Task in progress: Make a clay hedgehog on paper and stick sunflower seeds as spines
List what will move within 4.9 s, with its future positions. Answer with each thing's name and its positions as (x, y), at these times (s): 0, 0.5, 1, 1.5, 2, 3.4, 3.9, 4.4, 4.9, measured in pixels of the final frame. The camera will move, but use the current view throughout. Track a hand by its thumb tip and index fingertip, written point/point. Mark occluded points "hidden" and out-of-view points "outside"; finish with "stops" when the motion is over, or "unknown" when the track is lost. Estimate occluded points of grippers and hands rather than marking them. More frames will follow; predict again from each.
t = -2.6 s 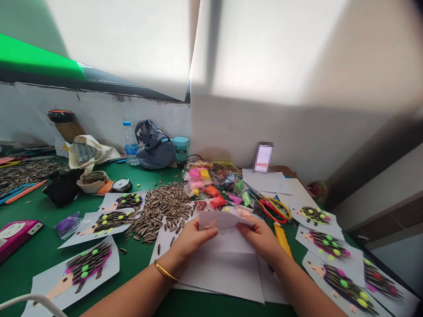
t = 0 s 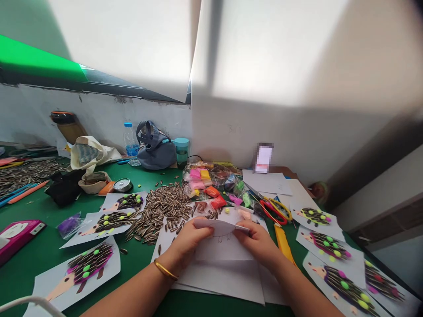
left hand: (215, 232)/(212, 229) (217, 228)/(219, 221) (217, 222)/(218, 218) (214, 219)/(216, 222) (216, 224)/(216, 219) (219, 232)/(222, 221) (218, 226)/(219, 220) (215, 227)/(215, 223) (217, 227)/(217, 223)
right hand: (234, 229)/(234, 239) (236, 225)/(233, 232) (237, 224)/(234, 230) (237, 224)/(232, 226) (236, 225)/(233, 228) (234, 228)/(231, 232) (235, 226)/(232, 230) (234, 228)/(231, 232) (233, 229)/(230, 233)

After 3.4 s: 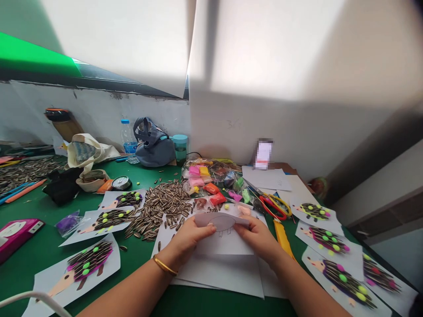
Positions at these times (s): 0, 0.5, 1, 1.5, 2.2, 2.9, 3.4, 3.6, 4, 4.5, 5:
left hand: (218, 228)/(221, 218) (217, 222)/(218, 216) (215, 223)/(214, 219) (216, 224)/(217, 219) (217, 222)/(219, 218) (217, 220)/(220, 218) (217, 223)/(218, 218) (217, 223)/(218, 218) (216, 223)/(216, 220) (216, 219)/(218, 215) (212, 215)/(215, 217)

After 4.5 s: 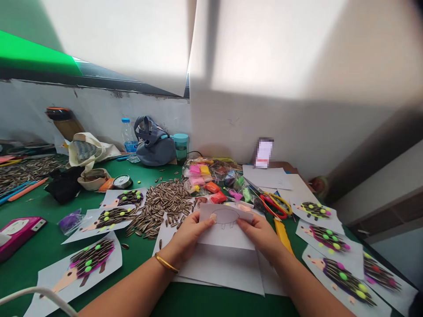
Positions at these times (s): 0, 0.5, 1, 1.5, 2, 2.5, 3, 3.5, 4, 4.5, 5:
white paper with hedgehog outline and peach clay face: (226, 226) (225, 228) (223, 230) (226, 226) (227, 223) (226, 226) (227, 225) (223, 246) (224, 246) (222, 244) (221, 251)
left hand: (216, 217)/(219, 213) (213, 213)/(216, 215) (216, 220)/(215, 218) (216, 216)/(220, 216) (216, 214)/(220, 214) (217, 218)/(219, 213) (218, 220)/(216, 212) (215, 227)/(215, 224) (203, 221)/(206, 221) (203, 212)/(203, 213) (199, 208)/(203, 206)
right hand: (236, 218)/(231, 221) (235, 220)/(232, 224) (233, 223)/(231, 227) (236, 219)/(232, 221) (237, 217)/(233, 218) (236, 218)/(232, 220) (236, 219)/(231, 222) (236, 239)/(236, 243) (237, 236)/(239, 238) (236, 235)/(235, 238) (273, 201)/(266, 201)

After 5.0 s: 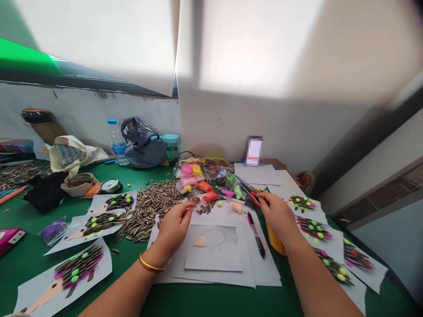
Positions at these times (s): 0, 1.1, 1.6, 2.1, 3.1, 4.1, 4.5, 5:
small bag of black clay: hidden (253, 199) (228, 216) (220, 226) (221, 228) (220, 233) stops
left hand: (191, 209)/(195, 207) (200, 218)/(204, 218) (208, 222)/(210, 221) (212, 225)/(210, 224) (212, 231)/(217, 224) (210, 231)/(211, 232) stops
right hand: (262, 198)/(256, 198) (252, 201)/(250, 198) (230, 222)/(225, 210) (214, 235)/(211, 214) (214, 232)/(213, 223) (216, 237)/(210, 222) stops

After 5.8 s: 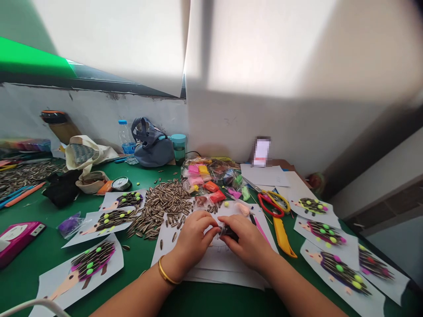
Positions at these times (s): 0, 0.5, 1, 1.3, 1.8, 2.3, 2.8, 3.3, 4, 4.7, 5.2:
white paper with hedgehog outline and peach clay face: (220, 251) (220, 251) (220, 251) (220, 251) (220, 251) (220, 251) (220, 251) (220, 251) (222, 248) (223, 238) (223, 238)
small bag of black clay: (227, 232) (228, 230) (227, 231) (228, 232) (228, 230) (228, 230) (239, 220) (248, 211) (255, 211) stops
left hand: (217, 227)/(217, 229) (218, 227)/(222, 226) (217, 225)/(220, 226) (218, 226)/(216, 229) (216, 222)/(218, 225) (214, 219)/(214, 225) (213, 218)/(211, 216) (211, 222)/(212, 210) (207, 224)/(211, 212) (205, 222)/(210, 209) (208, 230)/(216, 213)
right hand: (224, 237)/(218, 221) (224, 235)/(218, 220) (225, 235)/(219, 220) (224, 236)/(218, 220) (225, 235)/(220, 218) (225, 235)/(220, 218) (235, 223)/(231, 208) (246, 214)/(242, 202) (232, 244)/(225, 227) stops

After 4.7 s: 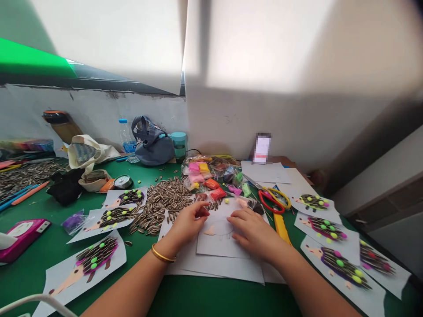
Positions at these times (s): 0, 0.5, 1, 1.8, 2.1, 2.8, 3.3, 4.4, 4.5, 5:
small bag of brown clay: (202, 197) (202, 197) (202, 197) (202, 197) (202, 197) (202, 197) (202, 197) (221, 209) (223, 211) (225, 216)
left hand: (206, 218)/(210, 205) (208, 226)/(216, 210) (210, 226)/(217, 210) (210, 228)/(218, 214) (210, 220)/(214, 212) (207, 212)/(209, 214) (209, 215)/(209, 220) (215, 216)/(216, 213) (218, 220)/(217, 216) (211, 216)/(217, 215)
right hand: (236, 235)/(226, 222) (234, 238)/(224, 222) (233, 238)/(224, 223) (234, 240)/(225, 224) (234, 240)/(224, 224) (252, 207)/(250, 197) (260, 210)/(253, 195) (225, 217)/(220, 209) (228, 218)/(221, 211) (224, 221)/(221, 218)

